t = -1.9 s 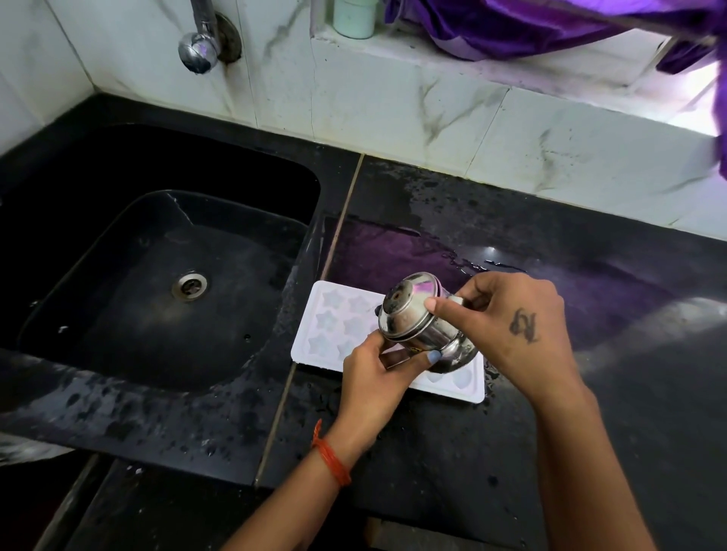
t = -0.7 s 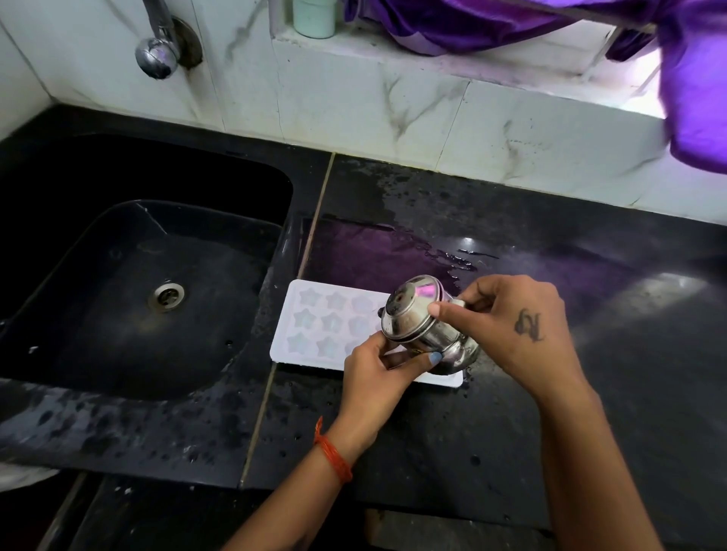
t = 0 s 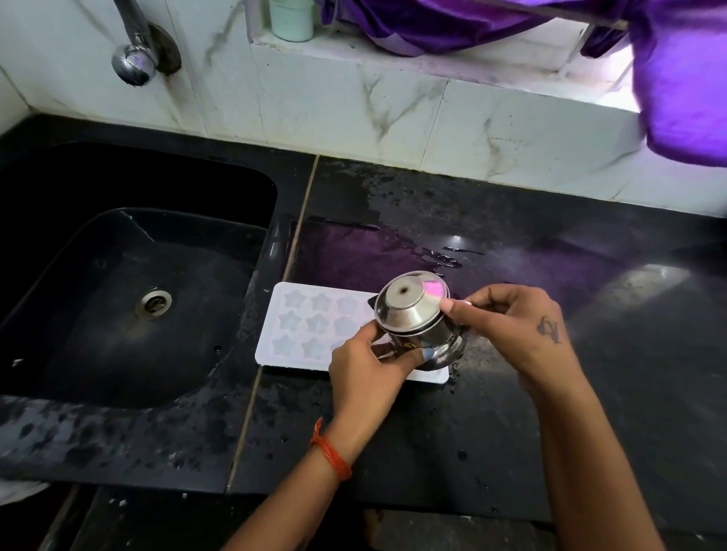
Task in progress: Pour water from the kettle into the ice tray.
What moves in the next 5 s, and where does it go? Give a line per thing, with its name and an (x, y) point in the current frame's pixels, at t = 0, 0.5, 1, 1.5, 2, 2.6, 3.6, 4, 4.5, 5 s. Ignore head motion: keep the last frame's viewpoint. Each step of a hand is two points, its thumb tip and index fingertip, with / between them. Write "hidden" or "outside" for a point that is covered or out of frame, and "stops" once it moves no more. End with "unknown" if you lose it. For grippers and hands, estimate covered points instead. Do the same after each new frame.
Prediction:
small steel kettle: (420, 320) (441, 329) (444, 329) (456, 326) (471, 333) (473, 330) (498, 338) (503, 338) (459, 326) (377, 322)
left hand: (435, 349)/(409, 323) (451, 362)/(430, 340) (454, 361)/(439, 341) (470, 354)/(439, 329) (480, 366)/(462, 345) (488, 359)/(458, 338) (506, 373)/(490, 354) (513, 370)/(490, 351) (470, 355)/(441, 334) (400, 352)/(376, 336)
right hand: (436, 300)/(452, 310) (445, 303)/(470, 322) (447, 302)/(472, 321) (472, 302)/(489, 319) (476, 304)/(498, 321) (492, 308)/(508, 323) (510, 310)/(527, 324) (521, 312)/(536, 328) (482, 301)/(495, 318) (387, 293)/(405, 308)

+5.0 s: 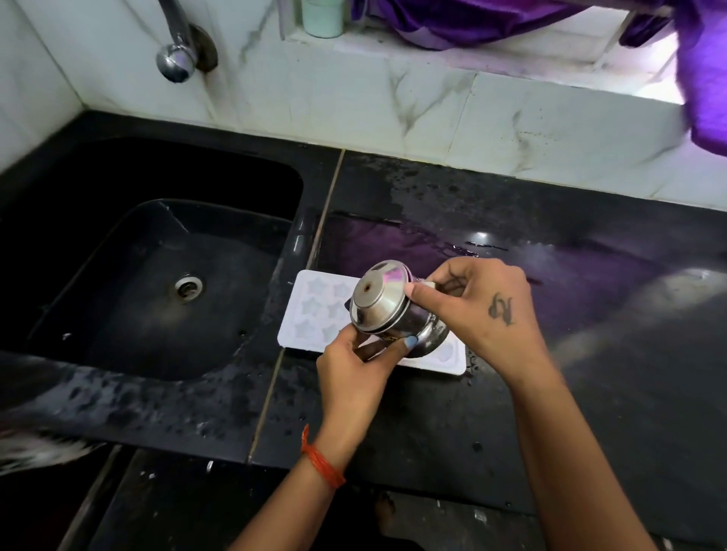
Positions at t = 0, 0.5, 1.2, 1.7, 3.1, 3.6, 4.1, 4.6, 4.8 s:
small steel kettle: (395, 308) (363, 309) (376, 312) (390, 321) (420, 327) (428, 327) (453, 334) stops
left hand: (417, 339)/(394, 323) (385, 344)/(370, 324) (395, 343)/(375, 325) (409, 357)/(393, 338) (438, 368)/(421, 344) (444, 361)/(418, 338) (470, 371)/(448, 347) (468, 375)/(454, 352) (470, 374)/(453, 352)
right hand: (406, 279)/(423, 295) (356, 282)/(378, 289) (388, 286)/(402, 300) (385, 294)/(409, 306) (418, 300)/(445, 318) (443, 304)/(463, 322) (463, 306)/(484, 326) (455, 306)/(478, 320) (463, 309)/(485, 324)

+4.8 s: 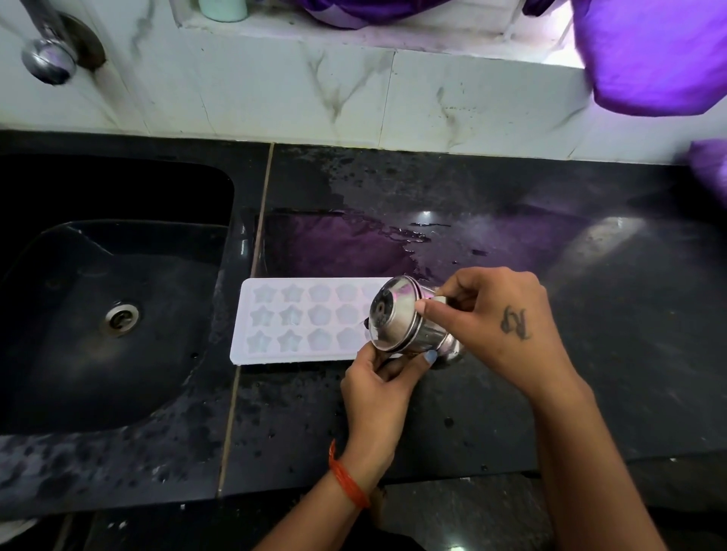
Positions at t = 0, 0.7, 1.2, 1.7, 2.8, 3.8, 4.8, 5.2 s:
small steel kettle: (412, 320) (443, 325) (442, 326) (453, 322) (471, 324) (416, 288) (288, 175) (293, 155)
left hand: (431, 356)/(412, 337) (461, 363)/(437, 340) (458, 364)/(441, 341) (466, 358)/(438, 334) (484, 364)/(466, 337) (441, 324)/(386, 284) (301, 205)/(265, 164) (302, 179)/(271, 146)
right hand: (414, 295)/(437, 306) (453, 301)/(472, 314) (446, 300)/(464, 313) (476, 305)/(490, 318) (476, 301)/(493, 312) (448, 272)/(457, 279) (304, 167)/(318, 168) (307, 149)/(319, 148)

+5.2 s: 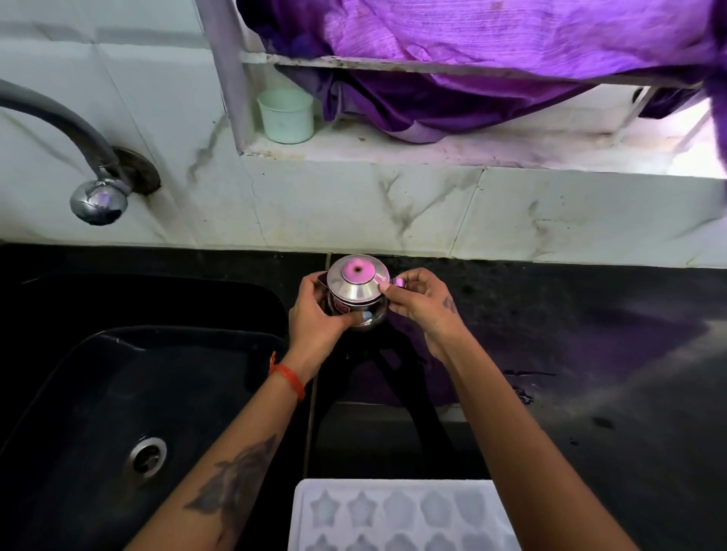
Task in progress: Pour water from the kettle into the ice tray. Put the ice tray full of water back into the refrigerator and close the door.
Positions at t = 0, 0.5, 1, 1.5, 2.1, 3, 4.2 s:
white ice cube tray: (409, 532) (409, 532) (409, 532) (416, 548) outside hidden hidden
left hand: (369, 319)/(334, 277) (373, 318)/(320, 271) (356, 467)/(299, 391) (301, 526)/(293, 498) outside unknown
right hand: (378, 287)/(392, 285) (393, 288)/(409, 271) (468, 453)/(491, 400) (530, 519)/(532, 482) (464, 505)/(454, 465) outside unknown

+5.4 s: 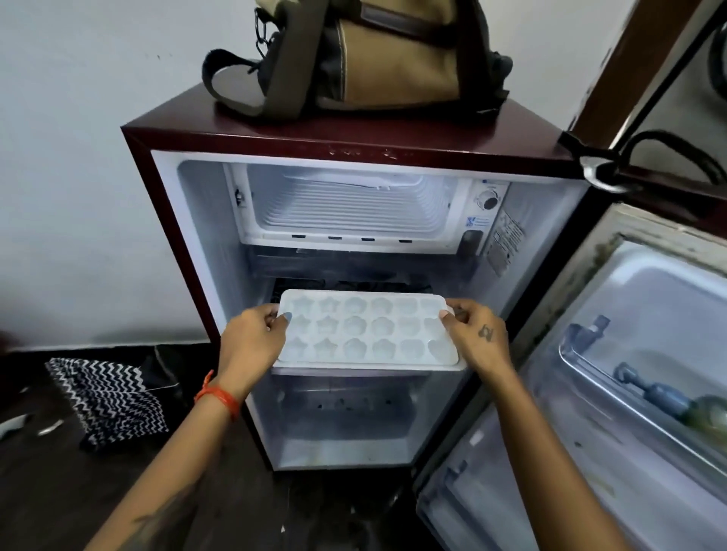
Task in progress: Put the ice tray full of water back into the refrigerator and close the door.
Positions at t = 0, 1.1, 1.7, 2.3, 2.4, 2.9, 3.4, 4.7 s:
white ice cube tray: (367, 331) (353, 214) (353, 209) stops
left hand: (286, 309)/(285, 320) (291, 201)/(281, 210) (296, 195)/(284, 199) (318, 220)/(295, 197) (324, 232)/(300, 208) (346, 297)/(318, 265) (350, 392)/(325, 342) outside
right hand: (444, 310)/(443, 302) (409, 195)/(409, 208) (402, 199)/(404, 210) (388, 220)/(401, 208) (386, 227)/(398, 211) (371, 283)/(386, 261) (378, 389)/(398, 346) unknown

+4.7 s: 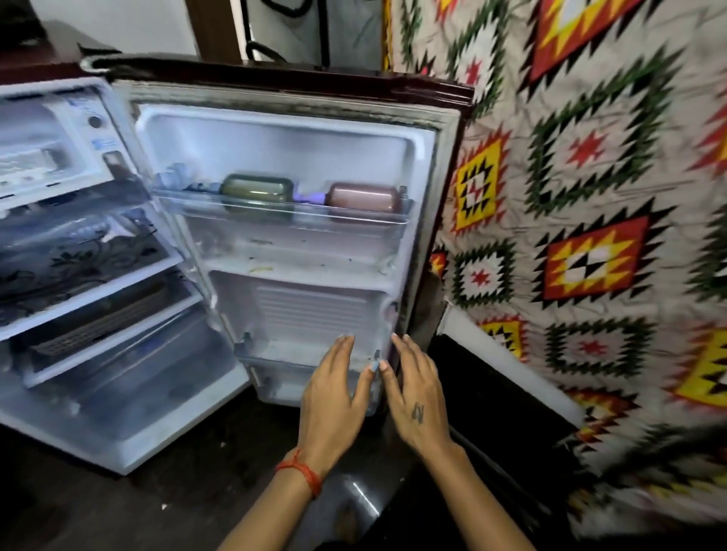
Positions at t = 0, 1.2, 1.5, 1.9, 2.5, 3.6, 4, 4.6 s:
maroon refrigerator door: (301, 244) (300, 226) (310, 241) (291, 269) (226, 307) (104, 275) (90, 266) (99, 253)
left hand: (377, 362)/(350, 331) (431, 258)/(392, 239) (424, 274)/(382, 255) (395, 320)/(332, 309) (252, 440)/(169, 421) outside outside outside
right hand: (384, 360)/(393, 333) (442, 201)/(444, 194) (449, 218)/(439, 211) (418, 288)/(412, 270) (287, 413)/(279, 378) outside outside outside

